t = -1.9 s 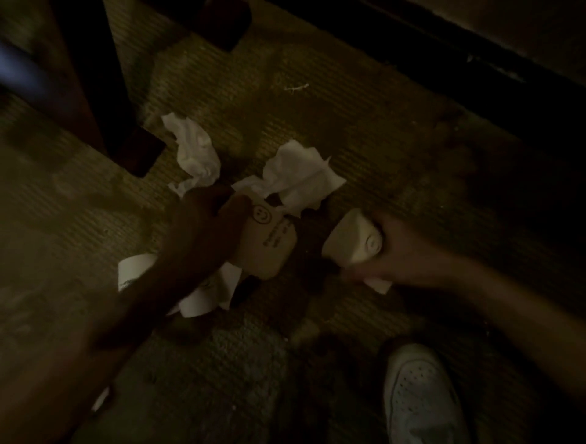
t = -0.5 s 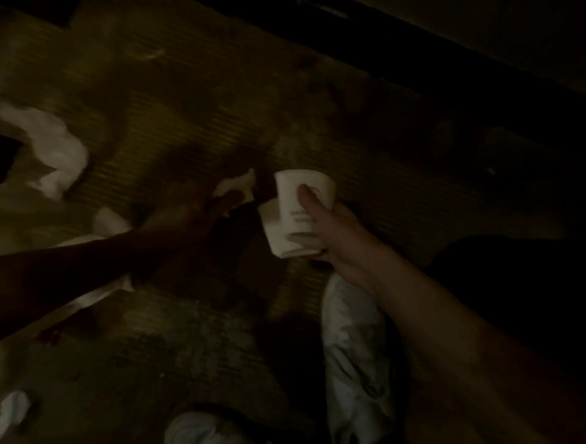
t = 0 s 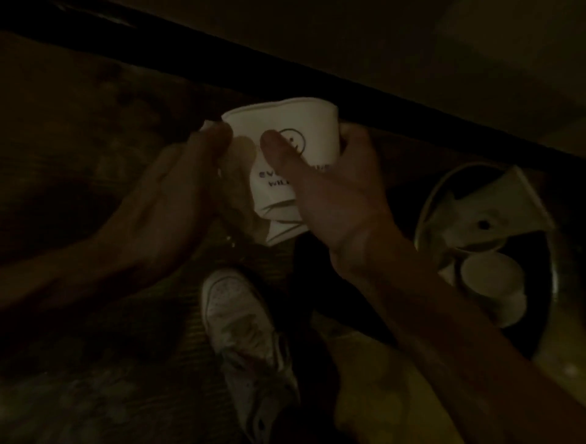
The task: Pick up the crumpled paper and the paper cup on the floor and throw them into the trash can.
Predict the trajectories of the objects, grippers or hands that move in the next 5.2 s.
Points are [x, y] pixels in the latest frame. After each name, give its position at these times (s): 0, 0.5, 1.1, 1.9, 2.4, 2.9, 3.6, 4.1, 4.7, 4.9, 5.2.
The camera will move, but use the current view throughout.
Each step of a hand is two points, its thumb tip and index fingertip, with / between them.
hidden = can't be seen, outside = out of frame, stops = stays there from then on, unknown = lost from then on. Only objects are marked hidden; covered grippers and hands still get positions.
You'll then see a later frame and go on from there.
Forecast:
flattened smiley paper cup: [284, 156] [578, 287] [508, 268] [512, 333] stops
crushed smiley paper cup: [284, 231] [536, 337] hidden hidden hidden hidden hidden hidden hidden hidden hidden
wide crumpled tissue: hidden [502, 307] [459, 245] [496, 297] hidden hidden hidden hidden hidden hidden hidden
right hand: [270, 139]/[311, 126] outside/[576, 280] [486, 274]/[526, 240] [579, 305]/[563, 256] unknown

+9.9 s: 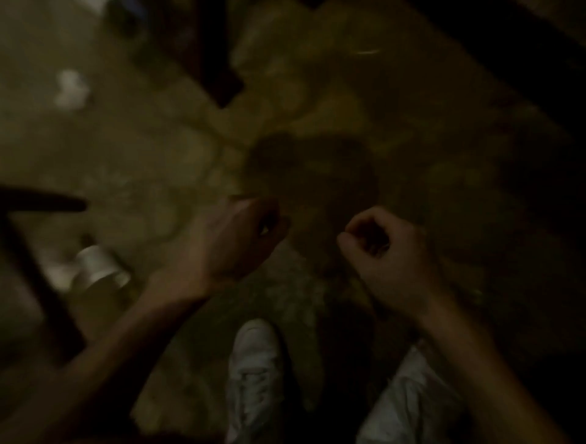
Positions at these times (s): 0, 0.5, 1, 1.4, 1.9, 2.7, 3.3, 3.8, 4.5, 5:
doodle-patterned paper cup: [101, 268] [101, 268] [107, 249] [153, 247] [159, 238] [158, 232] [66, 168] [84, 90] hidden hidden
paper cup stuffed with tissue: [62, 277] [62, 277] [62, 277] [62, 277] [58, 265] [2, 309] [59, 208] [67, 134] hidden hidden
left hand: [288, 219]/[270, 234] [142, 272]/[98, 255] [125, 256]/[85, 253] [151, 257]/[120, 229] [62, 275]/[60, 292] [12, 302]/outside [35, 214]/[12, 185] [48, 114]/[53, 95] unknown
right hand: [335, 234]/[344, 234] [146, 256]/[143, 242] [174, 273]/[156, 243] [165, 278]/[137, 240] [145, 261]/[160, 225] [138, 260]/[155, 226] [29, 195]/[23, 159] [14, 114]/[34, 82] unknown

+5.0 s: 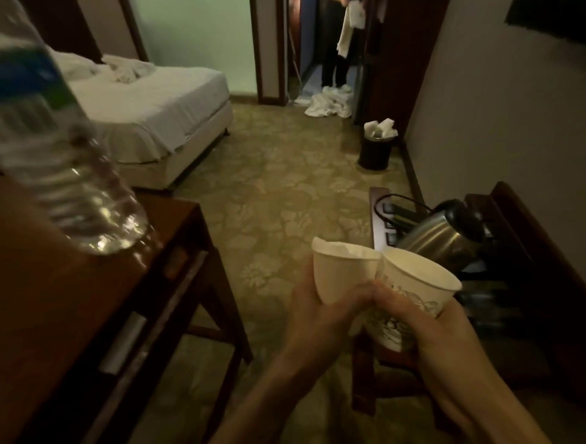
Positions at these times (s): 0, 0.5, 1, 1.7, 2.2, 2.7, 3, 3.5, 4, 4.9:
doodle-patterned paper cup: [407, 298] [331, 86] outside outside outside outside outside outside outside outside
paper cup stuffed with tissue: [343, 276] [271, 114] outside outside outside outside outside outside outside outside
left hand: [379, 292]/[354, 255] [295, 74]/[272, 83] outside outside outside outside outside outside outside outside
right hand: [377, 297]/[378, 263] [289, 45]/[301, 75] outside outside outside outside outside outside outside outside

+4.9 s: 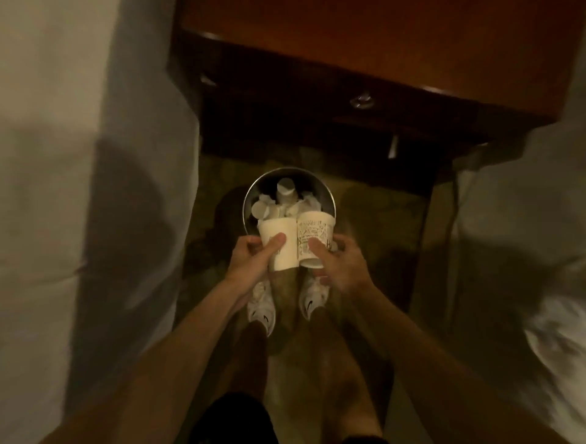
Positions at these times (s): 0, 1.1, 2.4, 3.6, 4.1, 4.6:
doodle-patterned paper cup: [315, 238] [364, 248] hidden hidden hidden hidden
paper cup stuffed with tissue: [279, 242] [322, 234] hidden hidden hidden hidden
left hand: [283, 237]/[267, 240] [486, 48]/[443, 55] unknown
right hand: [308, 241]/[326, 239] [463, 122]/[470, 95] unknown

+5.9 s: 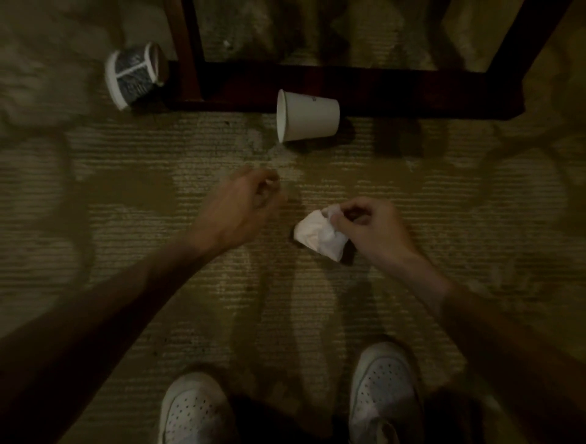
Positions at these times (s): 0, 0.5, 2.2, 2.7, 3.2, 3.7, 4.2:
crumpled tissue wad: [322, 233] [320, 219] [213, 168] [215, 172] [29, 132] hidden hidden
white paper cup with small drawing: [308, 116] [309, 117] [211, 124] [217, 130] [34, 33] hidden hidden
black printed paper cup: [136, 75] [136, 75] hidden [128, 112] [82, 219] hidden hidden
left hand: [287, 189]/[278, 172] [298, 149]/[289, 94] unknown
right hand: [330, 210]/[329, 209] [327, 192]/[324, 202] [212, 133]/[228, 112] [217, 136]/[234, 116] [34, 42]/[108, 57] unknown

